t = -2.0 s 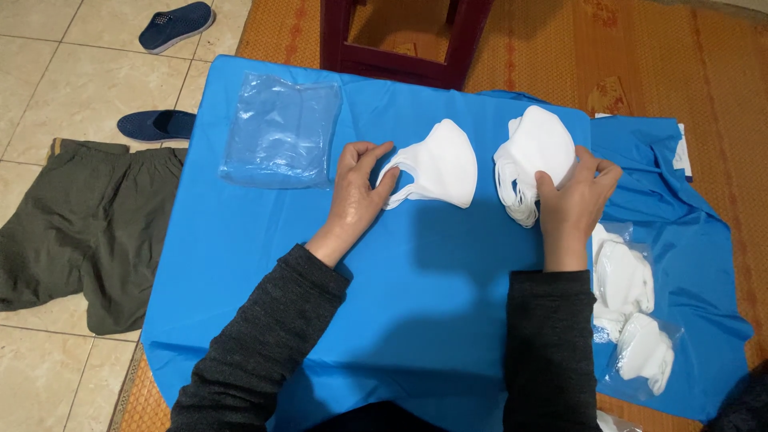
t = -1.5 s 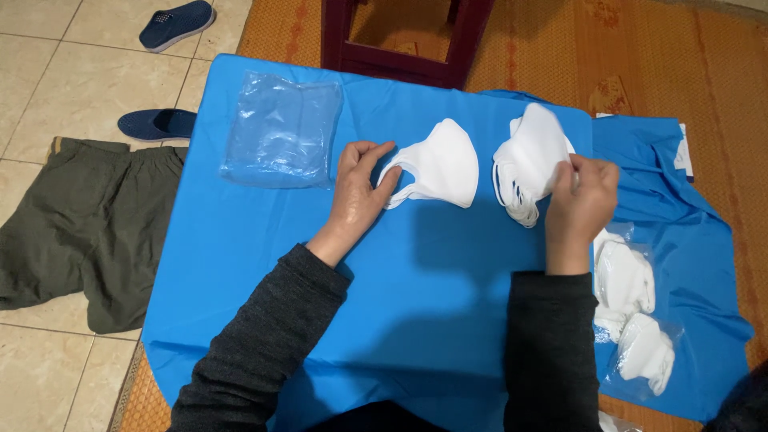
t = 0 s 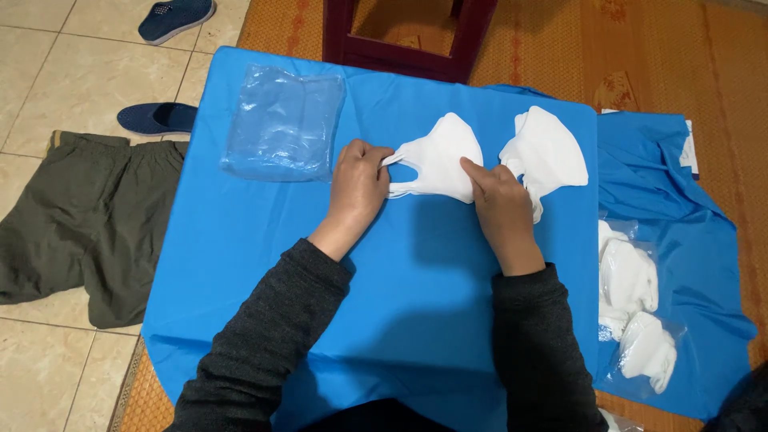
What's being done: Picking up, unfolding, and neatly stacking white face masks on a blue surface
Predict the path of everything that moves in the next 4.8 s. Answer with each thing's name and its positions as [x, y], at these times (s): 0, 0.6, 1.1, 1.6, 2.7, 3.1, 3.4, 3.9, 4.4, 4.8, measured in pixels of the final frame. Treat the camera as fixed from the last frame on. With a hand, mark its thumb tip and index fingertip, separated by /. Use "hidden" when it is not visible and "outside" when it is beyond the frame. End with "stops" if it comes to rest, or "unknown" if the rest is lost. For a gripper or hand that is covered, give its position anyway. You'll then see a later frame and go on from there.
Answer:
left hand: [380, 169]/[390, 152] [399, 166]/[394, 143] [398, 158]/[394, 141] stops
right hand: [478, 177]/[465, 160] [509, 162]/[503, 145] [554, 174]/[586, 158] [553, 174]/[590, 148] [583, 153]/[586, 153] [589, 158]/[595, 144] [591, 159]/[593, 155] [585, 172]/[596, 150] [553, 175]/[579, 160] [554, 177]/[577, 169]

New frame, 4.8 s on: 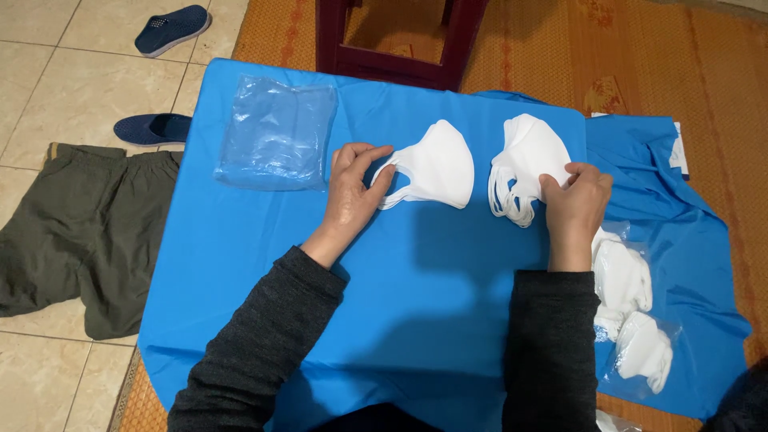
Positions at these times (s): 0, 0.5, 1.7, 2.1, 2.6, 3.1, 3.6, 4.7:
white face mask: [535, 158] [535, 158] [454, 159] [437, 165] stops
white face mask: hidden hidden [538, 157] [538, 157] [538, 157] [538, 157] [536, 156] [523, 152]
right hand: [546, 180]/[569, 172] [551, 180]/[576, 165] [488, 173]/[502, 146] [474, 170]/[465, 154] [474, 178]/[459, 162] [547, 169]/[563, 147] [545, 182]/[581, 162] [556, 161]/[559, 156]

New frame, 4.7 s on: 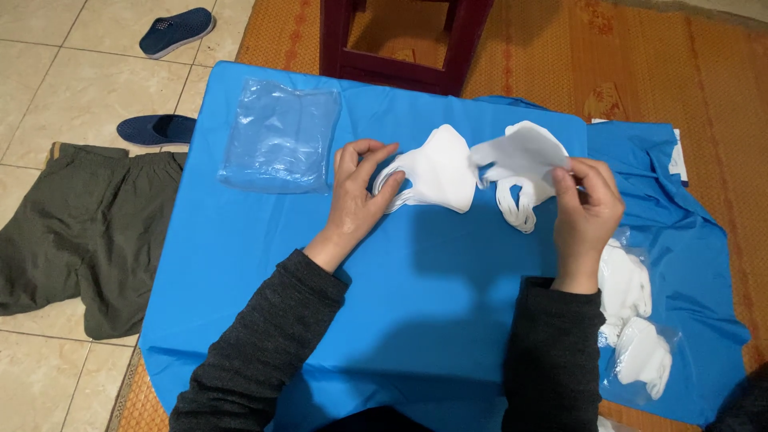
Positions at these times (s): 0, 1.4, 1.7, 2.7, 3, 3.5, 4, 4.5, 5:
white face mask: [526, 156] [438, 168] [439, 168] [439, 168] [439, 168] [439, 168] [439, 168] hidden hidden
white face mask: hidden [541, 161] [541, 161] [538, 157] [538, 156] [540, 156] [539, 145] [475, 158] [449, 158]
left hand: [401, 173]/[396, 145] [387, 177]/[391, 159] [387, 178]/[392, 159] [394, 170]/[388, 153] [394, 170]/[389, 153] [392, 171]/[389, 153] [391, 167]/[389, 150] [424, 199]/[407, 139] [389, 166]/[393, 144]
right hand: [557, 165]/[560, 161] [468, 177]/[465, 161] [472, 180]/[465, 167] [540, 183]/[575, 168] [541, 182]/[577, 166] [552, 178]/[576, 168] [578, 161]/[581, 157] [510, 175]/[516, 161] [483, 175]/[490, 153]

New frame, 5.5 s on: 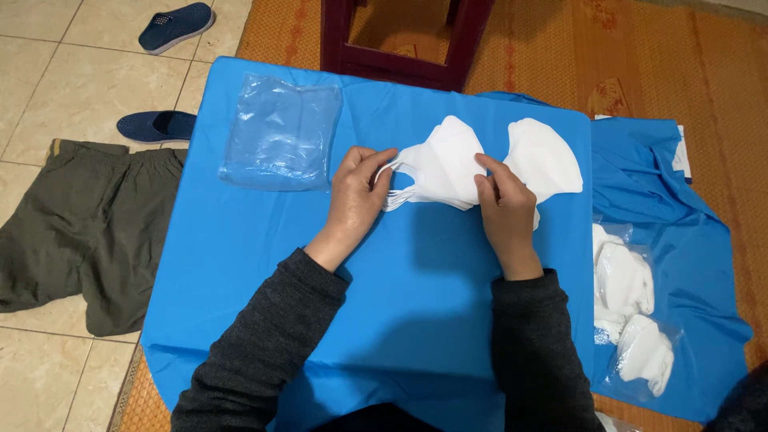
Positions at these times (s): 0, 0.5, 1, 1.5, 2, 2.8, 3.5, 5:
white face mask: [545, 157] [545, 157] [545, 157] [541, 154] [541, 154] [547, 147] [455, 152] [443, 166]
left hand: [386, 170]/[393, 152] [395, 178]/[396, 155] [395, 176]/[393, 152] [398, 171]/[392, 150] [397, 172]/[393, 150] [395, 171]/[391, 150] [405, 179]/[400, 138] [394, 178]/[393, 154]
right hand: [482, 175]/[479, 157] [471, 180]/[463, 166] [487, 173]/[484, 154] [547, 180]/[586, 158] [544, 180]/[579, 162] [587, 162]/[587, 159] [491, 176]/[499, 154] [503, 167]/[499, 156]

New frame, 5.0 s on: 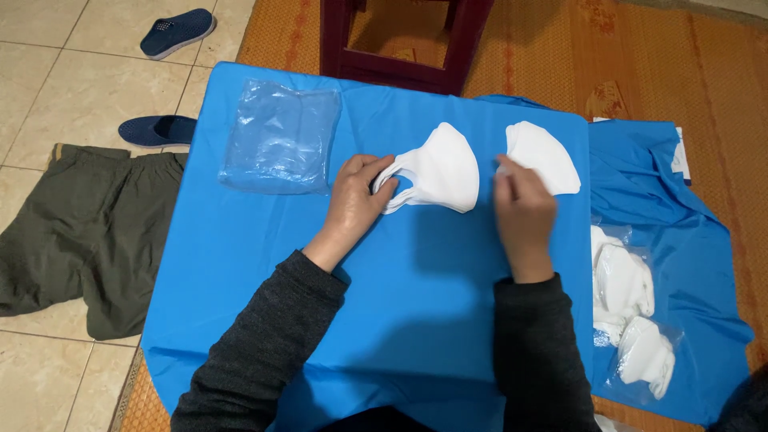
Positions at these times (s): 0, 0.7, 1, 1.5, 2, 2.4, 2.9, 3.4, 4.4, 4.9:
white face mask: [544, 156] [537, 158] [536, 158] [537, 159] [534, 156] [447, 176] [450, 160] [438, 169] stops
left hand: [393, 181]/[392, 157] [397, 179]/[391, 154] [396, 179]/[392, 155] [397, 179]/[393, 156] [402, 176]/[393, 141] [430, 212]/[421, 159] [390, 172]/[390, 142] [388, 180]/[390, 156] [393, 175]/[387, 151] [392, 174]/[388, 152]
right hand: [502, 170]/[497, 159] [547, 184]/[578, 167] [547, 184]/[572, 173] [547, 182]/[558, 184] [554, 173]/[567, 175] [475, 190]/[490, 192] [484, 179]/[484, 168] [476, 180]/[470, 162] [547, 182]/[578, 161] [545, 184]/[577, 161]

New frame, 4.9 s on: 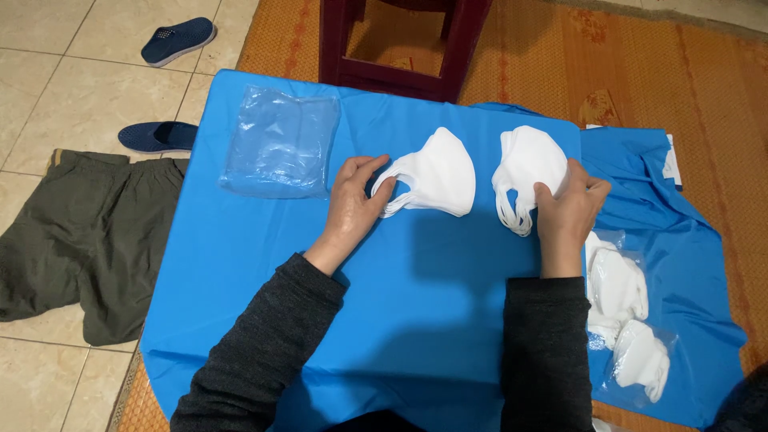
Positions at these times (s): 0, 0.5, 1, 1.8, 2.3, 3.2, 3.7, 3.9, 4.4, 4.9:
white face mask: [533, 162] [534, 161] [475, 173] [440, 169] stops
left hand: [391, 178]/[387, 156] [391, 178]/[386, 155] [423, 217]/[401, 143] [386, 178]/[388, 156] [387, 185]/[390, 163] stops
right hand: [540, 188]/[571, 165] [569, 167]/[570, 172] [509, 182]/[514, 174] [474, 180]/[474, 163] [472, 183]/[466, 164] [530, 177]/[542, 153] [534, 188]/[568, 163] [533, 187]/[569, 164] [537, 189]/[568, 169] [546, 187]/[574, 170]

